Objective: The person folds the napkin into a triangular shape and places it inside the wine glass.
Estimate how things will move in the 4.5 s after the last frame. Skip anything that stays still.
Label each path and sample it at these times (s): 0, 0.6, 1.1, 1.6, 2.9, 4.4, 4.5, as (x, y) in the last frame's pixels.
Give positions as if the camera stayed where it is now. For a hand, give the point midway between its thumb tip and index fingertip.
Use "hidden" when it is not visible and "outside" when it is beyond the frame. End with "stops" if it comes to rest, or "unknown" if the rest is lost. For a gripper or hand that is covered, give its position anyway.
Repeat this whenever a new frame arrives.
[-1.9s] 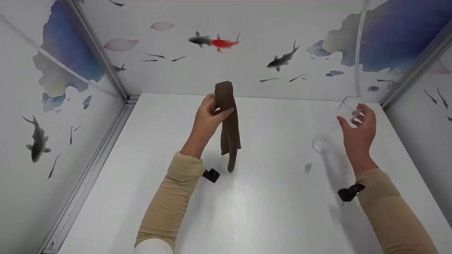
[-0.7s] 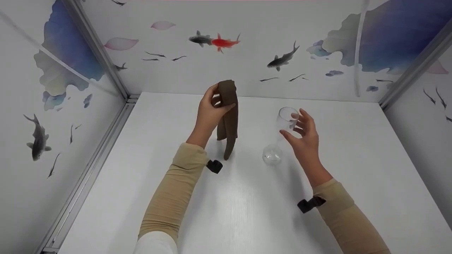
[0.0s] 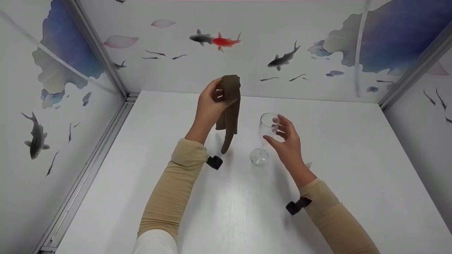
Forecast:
brown cloth napkin: (230, 110) (232, 107) (237, 107) (247, 105) (263, 87) (288, 68) (288, 68)
left hand: (236, 90) (235, 87) (239, 88) (250, 95) (264, 108) (273, 110) (273, 110)
right hand: (274, 127) (273, 127) (274, 111) (267, 104) (270, 103) (281, 102) (280, 103)

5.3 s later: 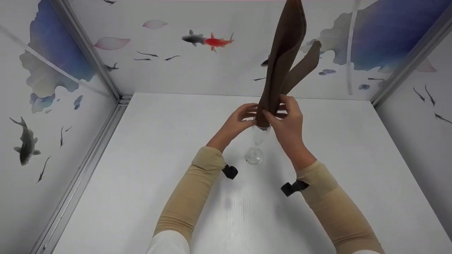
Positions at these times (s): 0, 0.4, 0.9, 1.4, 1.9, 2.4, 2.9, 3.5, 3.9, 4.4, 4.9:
brown cloth napkin: (281, 71) (281, 73) (276, 75) (270, 79) (260, 86) (273, 77) (266, 85) (260, 96) (255, 102) stops
left hand: (262, 114) (266, 125) (265, 127) (265, 127) (264, 127) (265, 127) (265, 127) (265, 127) (265, 125) (266, 127) (262, 125)
right hand: (271, 105) (271, 105) (269, 107) (267, 110) (264, 113) (266, 108) (266, 110) (266, 115) (262, 118) (262, 119) (261, 114)

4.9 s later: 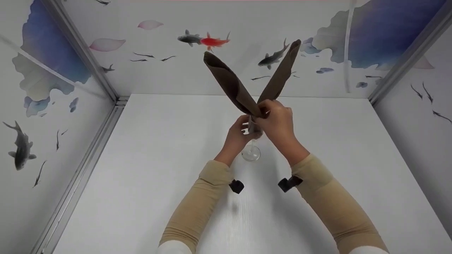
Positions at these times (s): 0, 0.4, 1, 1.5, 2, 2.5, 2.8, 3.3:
left hand: (260, 125) (256, 120) (254, 117) (248, 119) (239, 123) (219, 115) (219, 122) (221, 132)
right hand: (258, 114) (257, 111) (261, 110) (267, 110) (277, 112) (279, 115) (278, 118) (277, 125)

